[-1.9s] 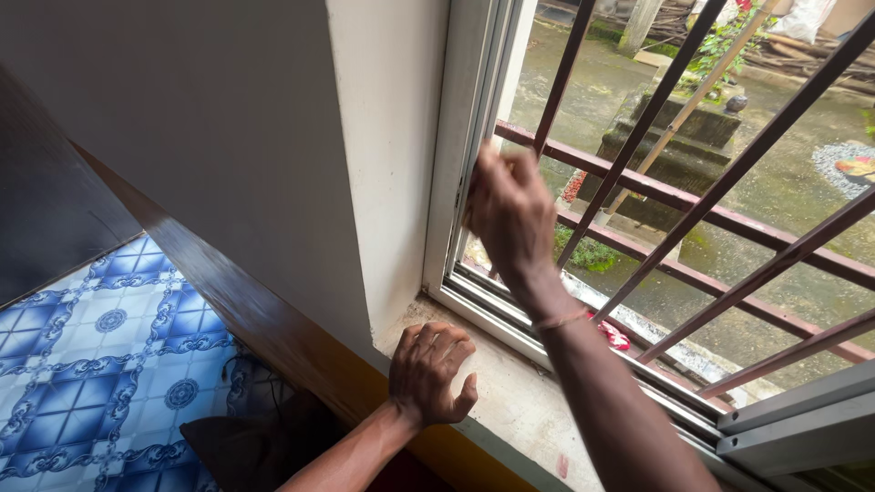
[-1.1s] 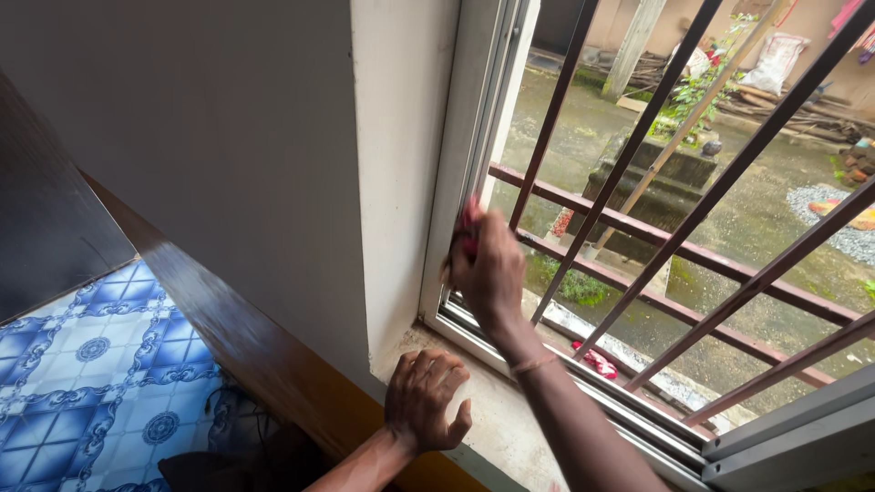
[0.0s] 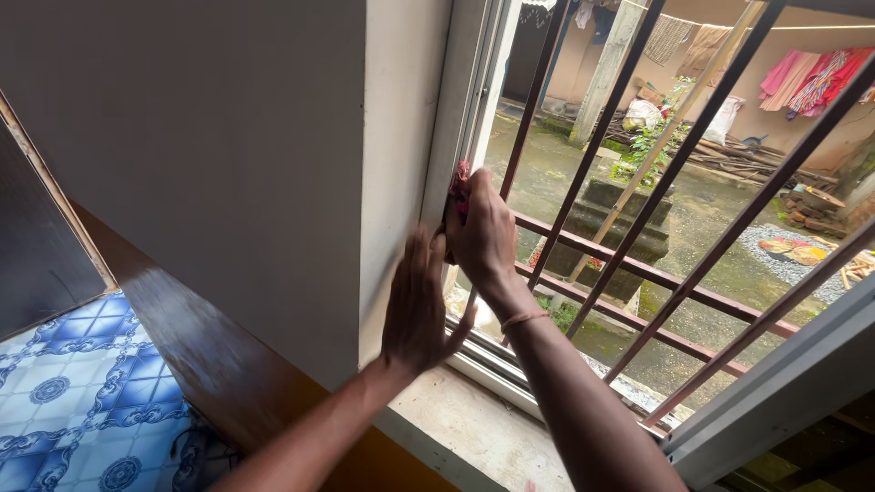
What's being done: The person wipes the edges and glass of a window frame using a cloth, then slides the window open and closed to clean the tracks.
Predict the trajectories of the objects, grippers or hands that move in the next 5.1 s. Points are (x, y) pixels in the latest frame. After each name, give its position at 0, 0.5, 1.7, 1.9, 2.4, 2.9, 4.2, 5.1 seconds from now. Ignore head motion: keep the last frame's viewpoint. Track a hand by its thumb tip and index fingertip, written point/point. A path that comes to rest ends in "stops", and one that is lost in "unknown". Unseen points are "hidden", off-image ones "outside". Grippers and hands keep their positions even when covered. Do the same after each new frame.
red patterned cloth: (458, 202) (451, 203) (459, 149) (463, 139) (464, 149) (461, 162) (459, 153) (437, 61)
left hand: (474, 304)/(438, 245) (440, 131)/(433, 43) (375, 84)/outside (375, 85)/outside (373, 88)/outside (372, 88)/outside (369, 88)/outside (375, 89)/(316, 2)
right hand: (459, 195)/(470, 190) (457, 172)/(466, 176) (458, 130)/(454, 111) (462, 114)/(459, 110) (482, 76)/(478, 87) (484, 119)/(476, 85) (474, 118)/(479, 94) (439, 91)/(430, 68)

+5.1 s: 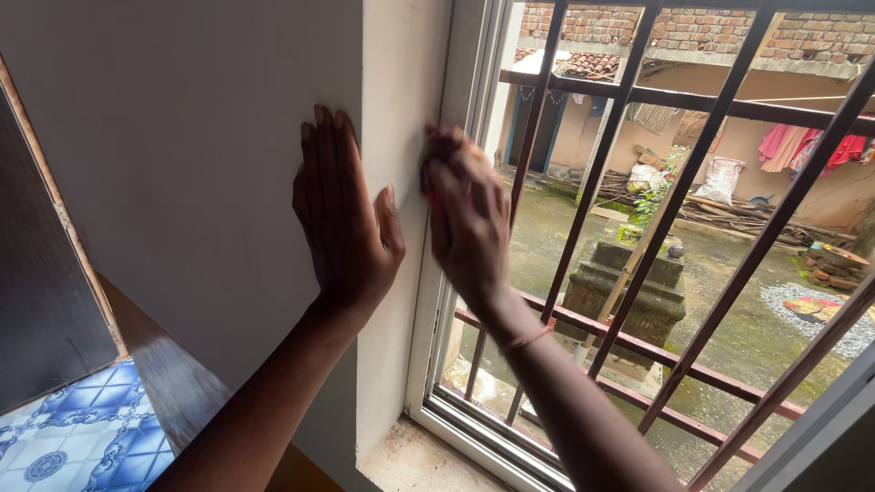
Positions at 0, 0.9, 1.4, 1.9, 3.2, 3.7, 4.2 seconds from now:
red patterned cloth: (437, 161) (440, 163) (445, 143) (453, 145) (435, 261) (452, 225) (441, 253)
right hand: (440, 185)/(432, 167) (451, 195)/(439, 172) (457, 172)/(442, 161) (461, 171)/(450, 170) (433, 260)/(425, 267) (461, 241)/(453, 250) (455, 270)/(447, 267)

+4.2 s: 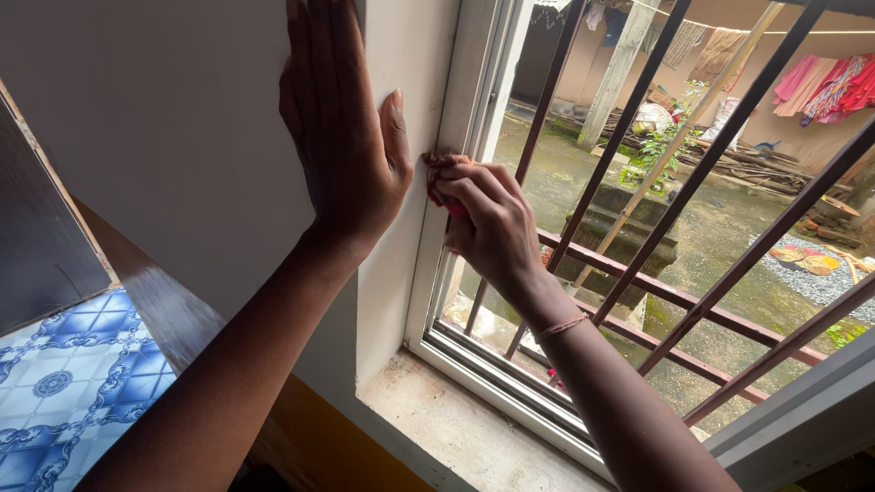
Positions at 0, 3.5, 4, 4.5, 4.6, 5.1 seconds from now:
red patterned cloth: (444, 180) (417, 330) (418, 334) (426, 304) (423, 306) (427, 315)
right hand: (460, 200)/(451, 195) (424, 347)/(417, 338) (430, 347)/(431, 343) (444, 322)/(430, 324) (441, 322)/(430, 323) (436, 334)/(433, 331)

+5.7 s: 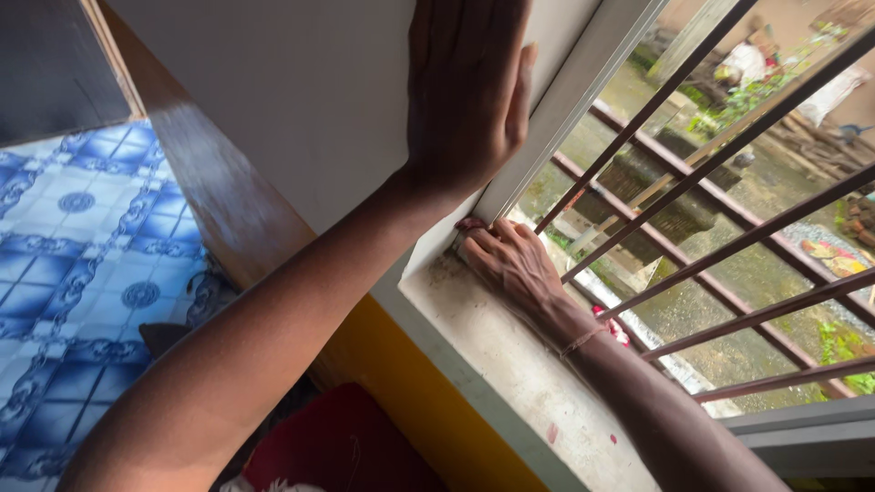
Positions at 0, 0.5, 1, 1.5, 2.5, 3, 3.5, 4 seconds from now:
red patterned cloth: (473, 228) (472, 236) (491, 229) (472, 236) (472, 245) (472, 252) stops
right hand: (475, 254)/(474, 250) (487, 263)/(476, 250) (501, 258)/(492, 254) (489, 268)/(470, 240) (486, 268)/(464, 248) (489, 258)/(474, 227) (493, 265)/(465, 244) (496, 278)/(468, 249)

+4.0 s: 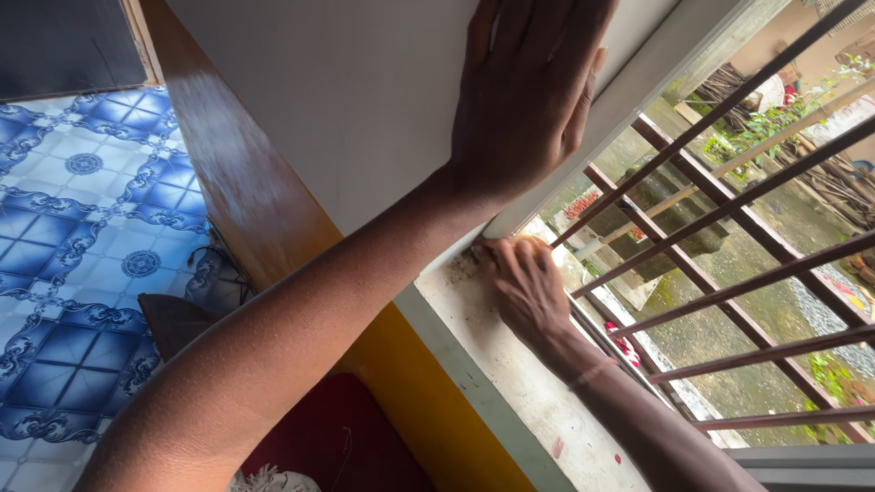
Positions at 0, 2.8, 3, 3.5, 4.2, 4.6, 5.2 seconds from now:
red patterned cloth: (492, 251) (508, 267) (512, 277) (530, 239) (511, 242) stops
right hand: (512, 279)/(487, 247) (526, 287)/(497, 264) (536, 300)/(506, 278) (549, 269)/(532, 244) (531, 267)/(517, 238) stops

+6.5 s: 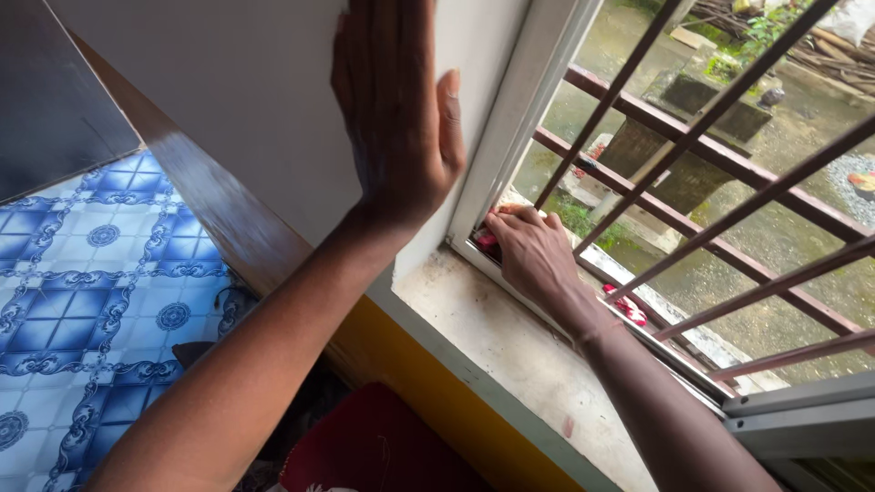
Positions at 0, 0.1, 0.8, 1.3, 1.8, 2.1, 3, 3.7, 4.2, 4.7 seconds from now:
red patterned cloth: (487, 235) (490, 241) (511, 241) (547, 166) (512, 180) (532, 131) (682, 138) (669, 145) (662, 161) (758, 10)
left hand: (454, 75)/outside (455, 72)/outside (449, 75)/outside (446, 69)/outside (439, 64)/outside (442, 61)/outside (431, 65)/outside (438, 67)/outside (434, 69)/outside (430, 71)/outside
right hand: (509, 239)/(487, 221) (510, 239)/(490, 226) (529, 263)/(527, 247) (542, 186)/(556, 155) (509, 197)/(510, 170) (520, 147)/(543, 114) (683, 160)/(697, 125) (681, 163)/(685, 133) (672, 180)/(678, 153) (725, 50)/(769, 0)

